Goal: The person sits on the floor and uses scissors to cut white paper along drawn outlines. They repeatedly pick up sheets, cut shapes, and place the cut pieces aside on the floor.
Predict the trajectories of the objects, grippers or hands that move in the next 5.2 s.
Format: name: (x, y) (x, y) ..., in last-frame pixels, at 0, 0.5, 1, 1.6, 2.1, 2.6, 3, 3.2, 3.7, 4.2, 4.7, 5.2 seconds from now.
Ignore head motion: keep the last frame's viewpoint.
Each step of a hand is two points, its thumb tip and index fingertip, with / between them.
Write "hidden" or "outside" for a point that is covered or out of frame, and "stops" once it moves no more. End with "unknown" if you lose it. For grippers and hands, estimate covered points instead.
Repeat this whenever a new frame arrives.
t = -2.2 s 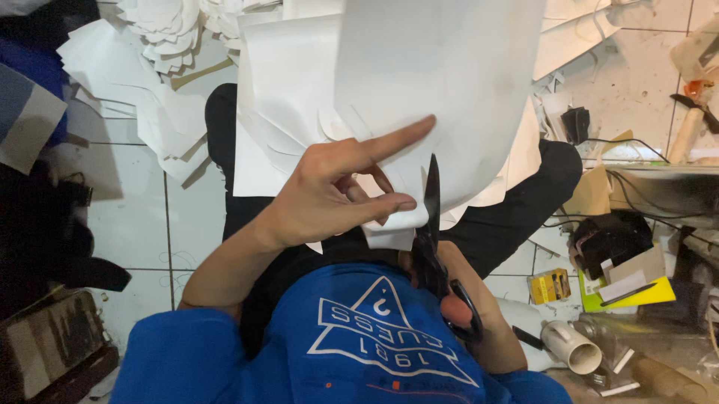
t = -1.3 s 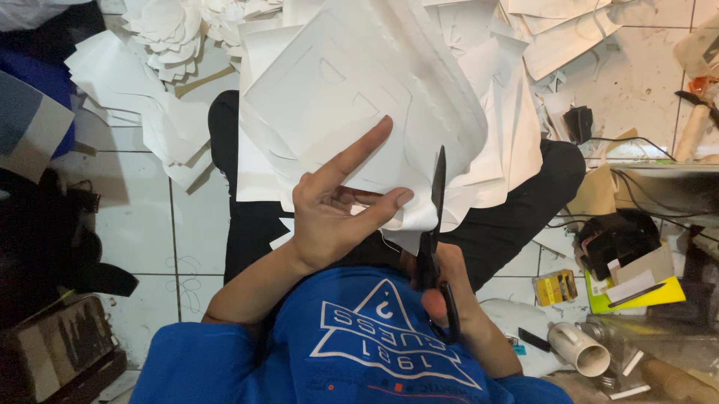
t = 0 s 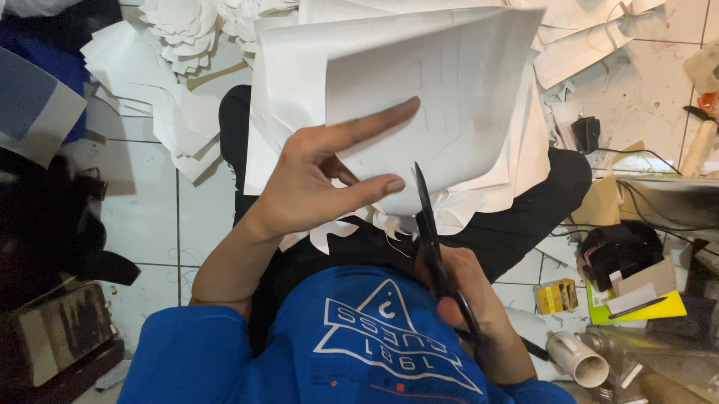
large black scissors: (430, 241) (441, 238) (440, 242) (442, 236) (438, 231) (441, 225) (440, 222) (440, 219) (442, 216) (442, 210) (550, 160) (481, 143)
white paper sheet with drawn outline: (421, 112) (419, 118) (417, 151) (410, 153) (409, 144) (424, 157) (424, 160) (422, 159) (411, 166) (404, 170) (431, 190) (214, 163)
left hand: (401, 189)/(408, 116) (411, 203)/(407, 135) (413, 211)/(407, 156) (421, 213)/(402, 162) (413, 196)/(403, 147) (385, 184)/(405, 126) (390, 186)/(410, 127) (388, 187)/(411, 131) (389, 189)/(409, 126) (388, 192)/(403, 131) (389, 274)/(405, 258) (189, 133)/(163, 99)
right hand: (457, 320)/(433, 293) (452, 300)/(425, 275) (427, 251)/(409, 247) (427, 291)/(406, 279) (419, 288)/(395, 279) (452, 297)/(404, 237) (453, 294)/(410, 248) (449, 284)/(411, 237) (434, 280)/(425, 263) (431, 270)/(420, 257) (460, 180)/(509, 155) (445, 164)/(469, 153)

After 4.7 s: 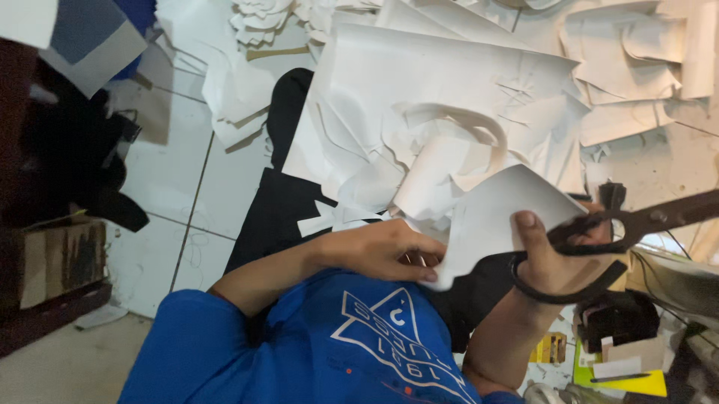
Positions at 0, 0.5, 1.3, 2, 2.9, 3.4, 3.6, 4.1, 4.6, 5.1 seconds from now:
large black scissors: (624, 224) (545, 190) (536, 241) (535, 225) (575, 191) (558, 196) (526, 197) (483, 237) (466, 245) (470, 248)
white paper sheet with drawn outline: (500, 219) (285, 134) (238, 27) stops
white paper sheet with drawn outline: (433, 180) (433, 180) (448, 195) (450, 142) (455, 187) (460, 168) (443, 116) (455, 95) (471, 142) (494, 146)
long white paper offcut strip: (472, 121) (472, 121) (517, 128) (563, 68) stops
left hand: (434, 287)/(452, 277) (272, 100)/(257, 62) (442, 192)/(475, 141) (413, 140)/(437, 141) (452, 190)/(445, 173) (458, 227)/(447, 201) (449, 161)/(443, 112) (466, 146)/(446, 92) (479, 189)/(471, 147) (494, 209)/(479, 158)
right hand: (527, 218)/(577, 208) (505, 199)/(527, 196) (509, 245)/(526, 251) (475, 255)/(501, 239) (485, 219)/(519, 207) (472, 206)/(507, 202) (503, 217)/(502, 193) (461, 277)/(455, 244) (449, 301)/(436, 255) (455, 320)/(435, 269)

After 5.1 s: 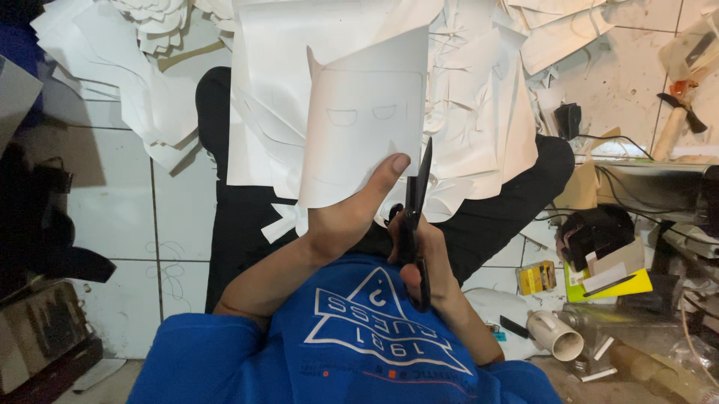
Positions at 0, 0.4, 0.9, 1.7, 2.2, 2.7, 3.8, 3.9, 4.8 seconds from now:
large black scissors: (413, 213) (418, 210) (423, 206) (428, 206) (435, 207) (436, 195) (418, 214) stops
white paper sheet with drawn outline: (365, 121) (368, 122) (371, 118) (379, 136) (387, 148) (386, 145) (365, 100) (362, 97) (361, 94)
left hand: (413, 175)/(385, 125) (413, 176)/(384, 121) (419, 180)/(386, 120) (415, 170)/(355, 94) (427, 197)/(411, 161) (420, 190)/(398, 144) (369, 167)/(374, 105) (364, 168)/(368, 111) (363, 165)/(368, 108)
right hand: (412, 292)/(390, 243) (413, 288)/(394, 253) (409, 280)/(398, 257) (421, 271)/(410, 257) (430, 270)/(406, 238) (415, 253)/(408, 243) (419, 293)/(400, 240) (420, 291)/(392, 226) (413, 272)/(389, 217)

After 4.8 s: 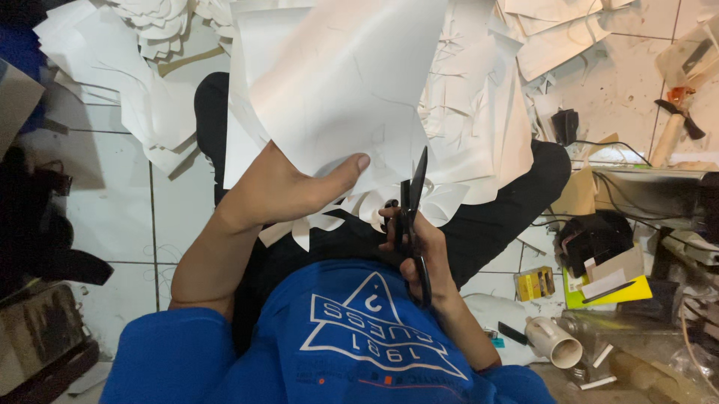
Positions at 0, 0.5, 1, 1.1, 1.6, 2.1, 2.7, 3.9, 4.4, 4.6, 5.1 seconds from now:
large black scissors: (410, 215) (412, 215) (413, 218) (413, 216) (415, 214) (416, 217) (417, 224) (409, 234) stops
white paper sheet with drawn outline: (354, 101) (360, 101) (363, 101) (364, 98) (369, 98) (376, 103) (373, 110) (385, 122) (392, 118) (393, 116) (408, 123)
left hand: (356, 171)/(361, 115) (358, 177)/(355, 113) (364, 180)/(362, 108) (363, 180)/(361, 108) (371, 179)/(361, 97) (371, 196)/(370, 115) (372, 205)/(379, 132) (364, 181)/(357, 161) (364, 180)/(362, 153) (368, 181)/(379, 143) (381, 180)/(381, 151)
right hand: (406, 277)/(384, 222) (417, 291)/(387, 232) (414, 294)/(390, 246) (414, 293)/(392, 251) (409, 286)/(396, 259) (412, 290)/(397, 258) (408, 281)/(396, 262) (433, 298)/(390, 255) (428, 296)/(411, 274) (424, 296)/(415, 277) (425, 264)/(399, 268)

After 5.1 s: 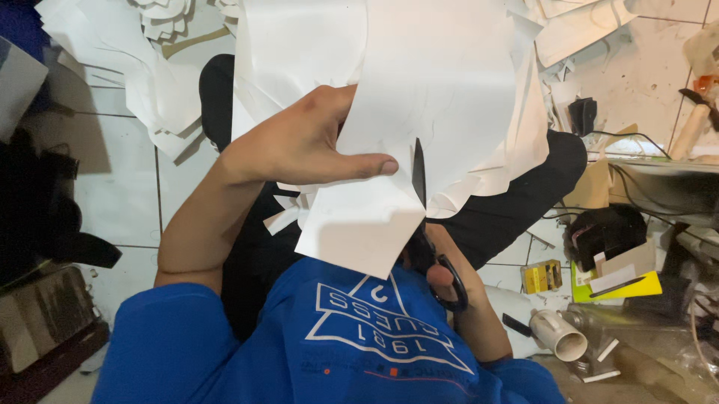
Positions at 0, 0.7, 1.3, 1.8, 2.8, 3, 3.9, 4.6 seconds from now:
large black scissors: (422, 224) (442, 217) (442, 207) (445, 207) (439, 203) (433, 213) (432, 216) (439, 221)
white paper sheet with drawn outline: (421, 112) (430, 99) (416, 100) (415, 93) (429, 104) (431, 111) (434, 115) (401, 109)
left hand: (391, 172)/(392, 142) (408, 169)/(409, 114) (406, 164)/(408, 137) (409, 164)/(416, 126) (414, 168)/(426, 135) (410, 174)/(425, 141) (413, 173)/(429, 149) (407, 187)/(427, 151)
right hand: (434, 260)/(406, 262) (450, 259)/(423, 247) (468, 228)/(448, 224) (472, 230)/(451, 224) (470, 228)/(447, 220) (470, 228)/(447, 220) (462, 240)/(439, 229) (466, 246)/(442, 233)

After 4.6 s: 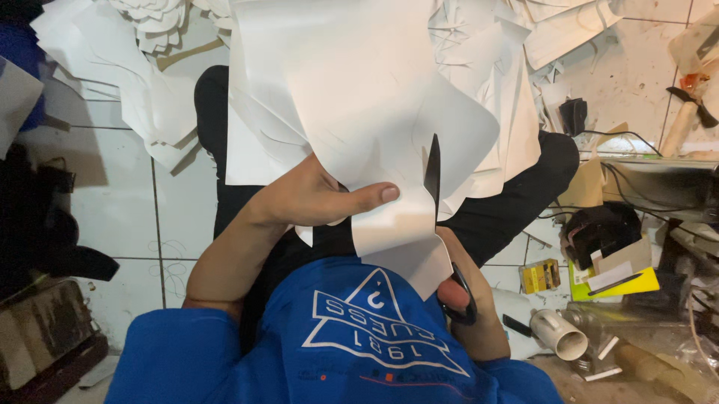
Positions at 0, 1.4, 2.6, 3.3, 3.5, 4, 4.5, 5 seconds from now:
large black scissors: (434, 224) (426, 230) (430, 230) (438, 221) (433, 220) (423, 246) (421, 216) (423, 213)
white paper sheet with drawn outline: (388, 118) (381, 118) (390, 137) (397, 164) (393, 161) (395, 157) (373, 131) (379, 152)
left hand: (396, 194)/(415, 158) (394, 189)/(400, 148) (379, 172)/(391, 149) (394, 171)/(399, 163) (393, 182)/(407, 177) (403, 178)/(412, 198) (358, 129)/(363, 143) (355, 143)/(379, 143)
right hand: (461, 248)/(437, 237) (452, 316)/(412, 278) (441, 298)/(407, 261) (408, 246)/(401, 260) (409, 266)/(394, 260) (404, 272)/(384, 265) (422, 280)/(399, 211) (438, 287)/(389, 214)

